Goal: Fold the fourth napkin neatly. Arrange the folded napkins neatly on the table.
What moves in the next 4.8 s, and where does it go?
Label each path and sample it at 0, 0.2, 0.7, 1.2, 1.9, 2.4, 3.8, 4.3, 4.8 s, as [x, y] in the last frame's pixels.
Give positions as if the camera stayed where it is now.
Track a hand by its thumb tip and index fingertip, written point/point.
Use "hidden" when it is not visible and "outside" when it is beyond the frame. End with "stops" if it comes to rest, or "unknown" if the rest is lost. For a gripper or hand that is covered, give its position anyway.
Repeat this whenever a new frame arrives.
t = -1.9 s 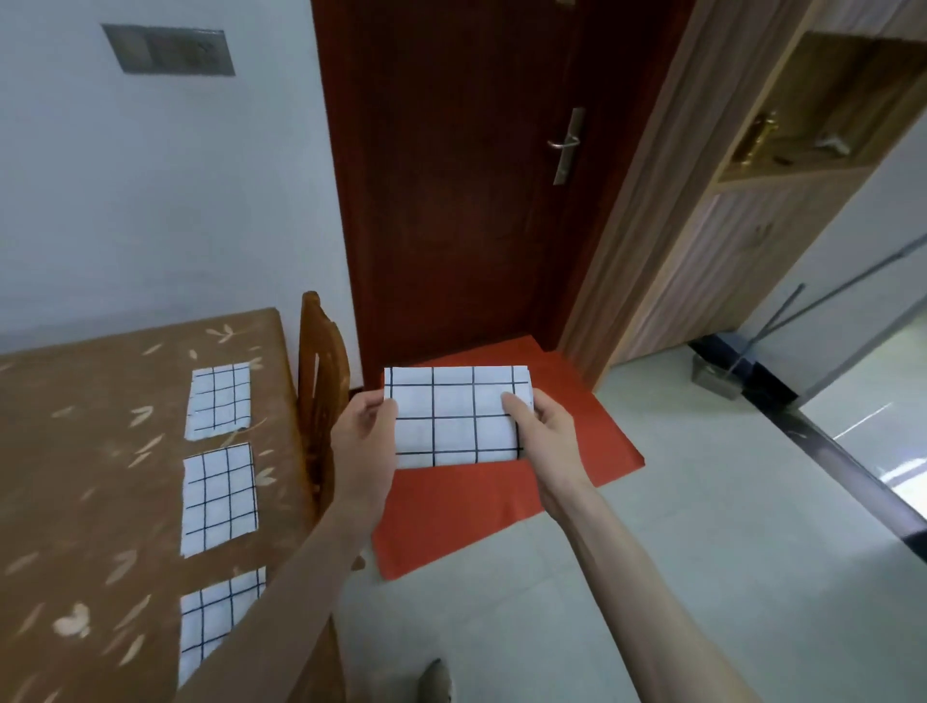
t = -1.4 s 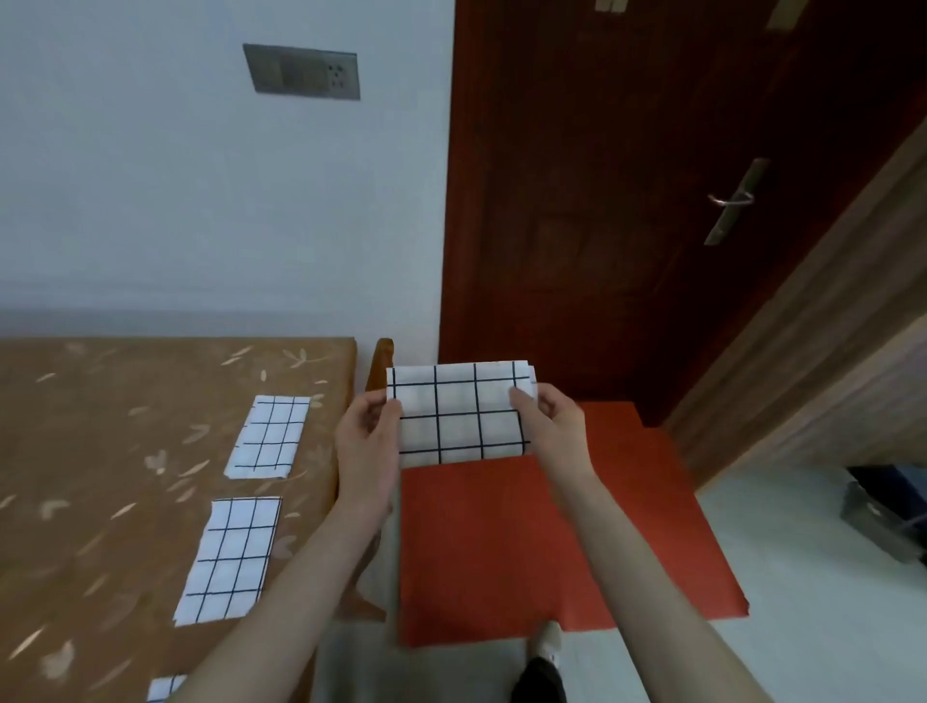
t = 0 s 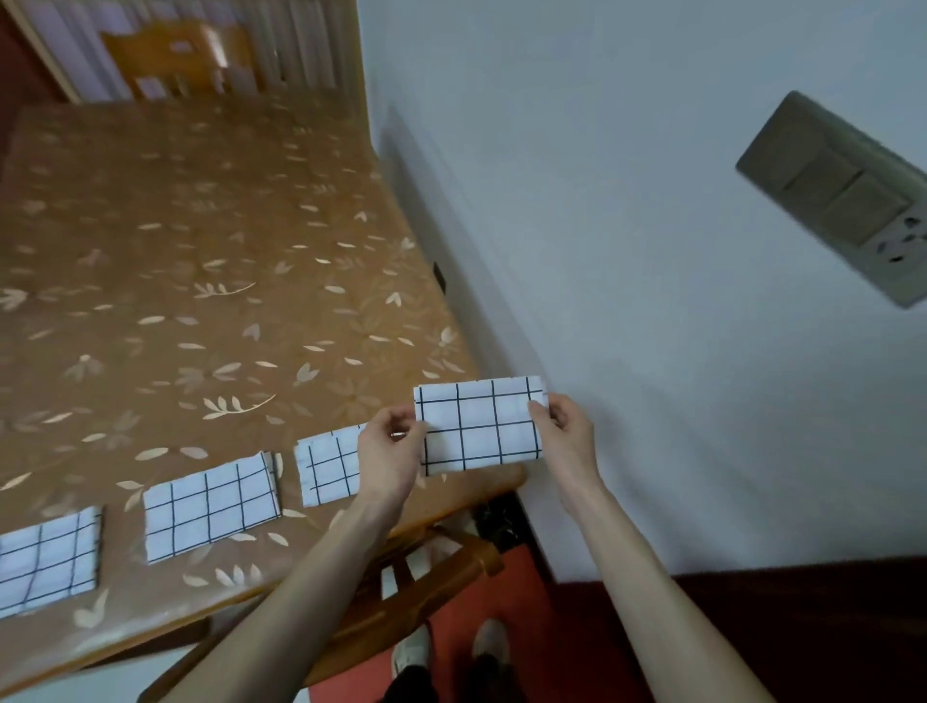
white checkered folded napkin: [481, 423] [473, 416] [460, 428] [460, 425] [473, 421] stops
white checkered folded napkin: [43, 562] [43, 562] [43, 562] [43, 562] [43, 562] [43, 562] [6, 573] outside outside
left hand: [419, 421]/[418, 416] [420, 413]/[419, 408] [419, 431]/[410, 423] [423, 413]/[416, 405] [206, 489]/[173, 455] outside outside outside outside
right hand: [534, 407]/[526, 406] [521, 391]/[516, 388] [497, 401]/[493, 397] [498, 393]/[505, 378] [285, 448]/[302, 397] outside/[34, 517] [9, 610]/[31, 555] outside/[37, 552] [3, 616]/[38, 554]

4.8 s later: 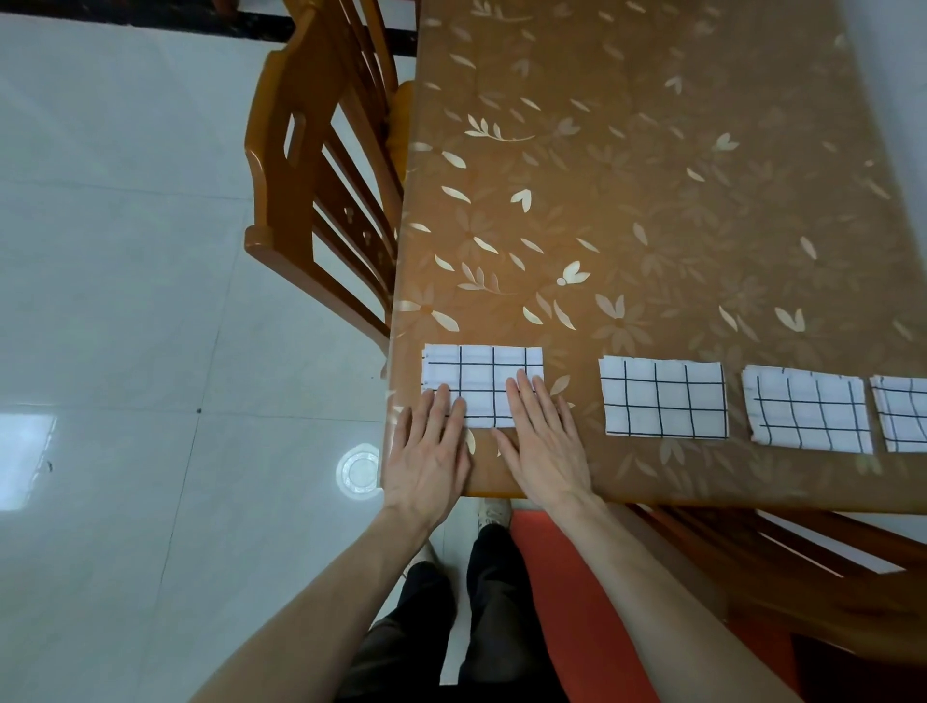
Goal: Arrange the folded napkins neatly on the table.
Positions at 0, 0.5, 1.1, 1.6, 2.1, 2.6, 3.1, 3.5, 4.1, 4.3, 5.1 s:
white checkered folded napkin: [807, 409] [807, 409] [807, 409] [807, 409] [807, 409] [807, 409] [811, 408] [794, 408] [767, 395] stops
white checkered folded napkin: [663, 397] [663, 397] [660, 395] [644, 390] [629, 386] stops
left hand: [460, 445]/[453, 405] [535, 435]/[535, 389] [658, 427]/[644, 389] [649, 432]/[626, 396] [629, 434]/[605, 396] [676, 434]/[661, 386] [790, 444]/[775, 402] [786, 414]/[764, 387] [780, 421]/[766, 381] [771, 426]/[762, 387] outside/[917, 402]
right hand: [498, 428]/[516, 382] [577, 401]/[595, 355] [685, 427]/[684, 387] [664, 433]/[669, 388] [654, 432]/[656, 387] [697, 425]/[708, 378] [833, 422]/[840, 388] [832, 431]/[847, 396] [811, 426]/[814, 389] [809, 431]/[813, 395] outside

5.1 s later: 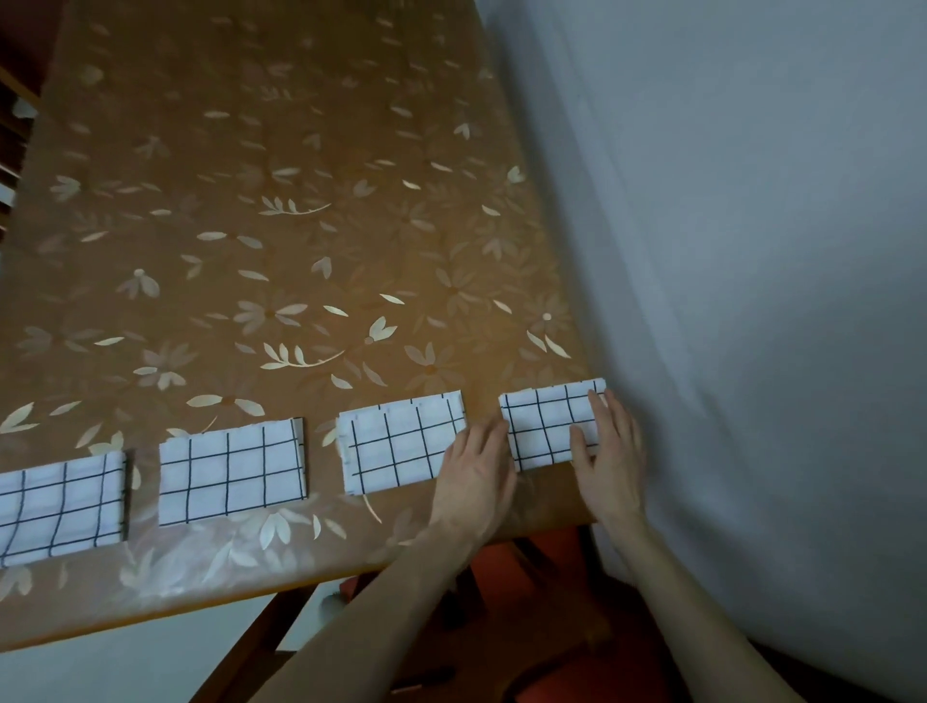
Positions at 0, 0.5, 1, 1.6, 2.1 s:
white checkered folded napkin: [558, 423] [558, 422] [556, 421] [542, 412] [542, 410]
left hand: [509, 461]/[503, 422] [527, 466]/[521, 421] [555, 463]/[526, 417] [529, 459]/[514, 418] [524, 458]/[515, 419]
right hand: [578, 428]/[593, 399] [573, 435]/[585, 400] [590, 439]/[601, 395] [567, 443]/[576, 396] [576, 443]/[587, 402]

